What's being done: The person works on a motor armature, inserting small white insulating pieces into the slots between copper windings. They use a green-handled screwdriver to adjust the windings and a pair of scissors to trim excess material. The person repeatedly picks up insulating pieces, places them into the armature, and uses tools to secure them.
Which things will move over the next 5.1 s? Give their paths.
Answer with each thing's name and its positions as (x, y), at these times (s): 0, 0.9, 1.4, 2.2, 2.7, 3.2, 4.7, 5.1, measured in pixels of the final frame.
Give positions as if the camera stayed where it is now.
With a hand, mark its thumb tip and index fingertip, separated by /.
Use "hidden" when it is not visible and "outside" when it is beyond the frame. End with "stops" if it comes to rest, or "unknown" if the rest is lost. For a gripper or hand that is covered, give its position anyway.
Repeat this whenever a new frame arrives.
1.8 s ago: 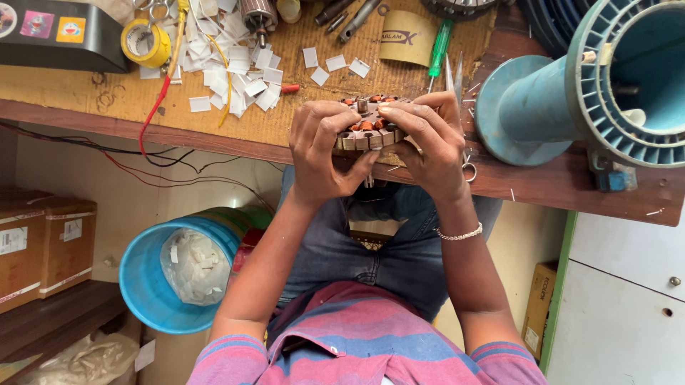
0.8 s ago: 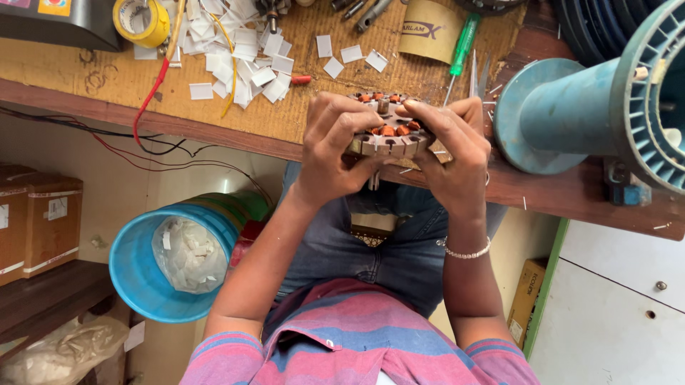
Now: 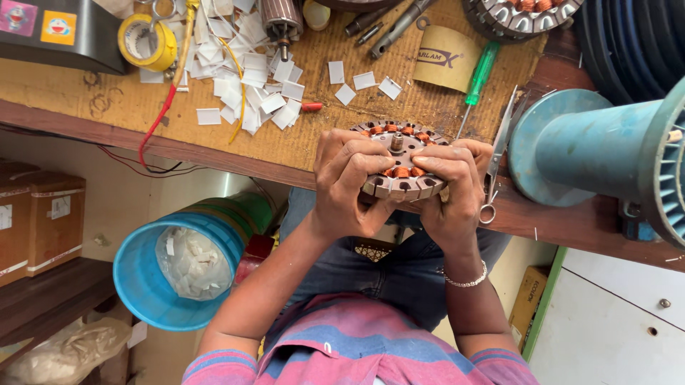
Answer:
copper-wound motor armature: (397, 158) (409, 163) (417, 161) (419, 157) (418, 156) stops
green-handled screwdriver: (475, 91) (485, 90) (515, 91) (545, 201) (565, 203) (480, 216) (541, 214) (545, 190)
left hand: (408, 189)/(387, 164) (416, 187)/(388, 162) (422, 186)/(403, 163) (417, 185)/(409, 154) (416, 186)/(409, 158) (415, 191)/(414, 153) (418, 194)/(421, 160) (420, 197)/(427, 159)
right hand: (423, 172)/(423, 159) (483, 75)/(523, 37) (509, 102)/(539, 38) (557, 215)/(638, 172) (541, 206)/(671, 200) (449, 210)/(506, 200) (524, 222)/(569, 196) (534, 202)/(578, 162)

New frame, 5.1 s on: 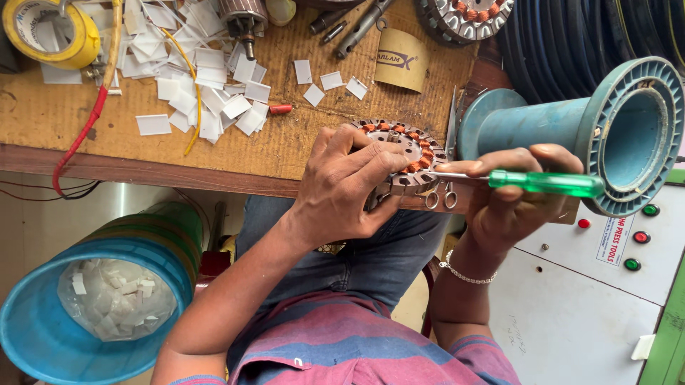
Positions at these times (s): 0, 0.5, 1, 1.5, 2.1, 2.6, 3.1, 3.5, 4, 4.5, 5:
green-handled screwdriver: (514, 181) (494, 174) (481, 189) (497, 194) (487, 205) (470, 218) (472, 211) (485, 193) (479, 190) (467, 193) (529, 220)
left hand: (400, 195)/(411, 160) (394, 189)/(407, 160) (398, 187)/(401, 165) (396, 187)/(405, 165) (387, 189)/(398, 165) (387, 188)/(393, 166) (384, 189)/(393, 168) (390, 188)/(392, 166) (387, 189)/(393, 167) (388, 185)/(395, 162) (386, 186)/(385, 163)
right hand: (512, 194)/(535, 153) (477, 189)/(500, 162) (448, 191)/(480, 176) (483, 201)/(501, 187) (469, 207)/(493, 187) (440, 218)/(467, 207) (445, 211)/(473, 196) (467, 197)/(489, 179) (462, 196)/(485, 174) (436, 193)/(469, 177) (527, 223)/(530, 206)

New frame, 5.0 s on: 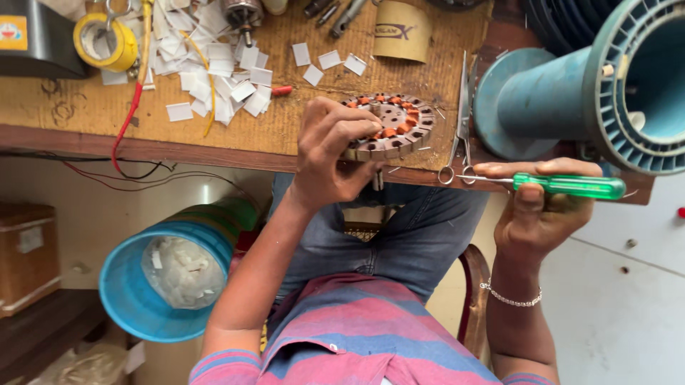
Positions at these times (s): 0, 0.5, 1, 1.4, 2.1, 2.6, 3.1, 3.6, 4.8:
copper-wound motor armature: (385, 123) (391, 118) (368, 128) (368, 124) (371, 125) (367, 124) (361, 126) (363, 125) (348, 137)
green-handled screwdriver: (541, 183) (520, 183) (496, 172) (458, 174) (445, 162) (437, 158) (478, 161) (453, 160) (444, 155)
left hand: (382, 157)/(372, 131) (407, 148)/(405, 115) (374, 167)/(365, 135) (374, 167)/(364, 132) (364, 159)/(380, 131) (365, 156)/(378, 133) (356, 163)/(361, 132) (377, 158)/(380, 129) (359, 168)/(336, 140)
right hand: (533, 184)/(547, 169) (506, 187)/(563, 170) (492, 175)/(542, 151) (448, 181)/(488, 161) (423, 162)/(452, 145) (407, 153)/(436, 138) (466, 168)/(487, 147) (431, 158)/(451, 145) (435, 155)/(449, 136)

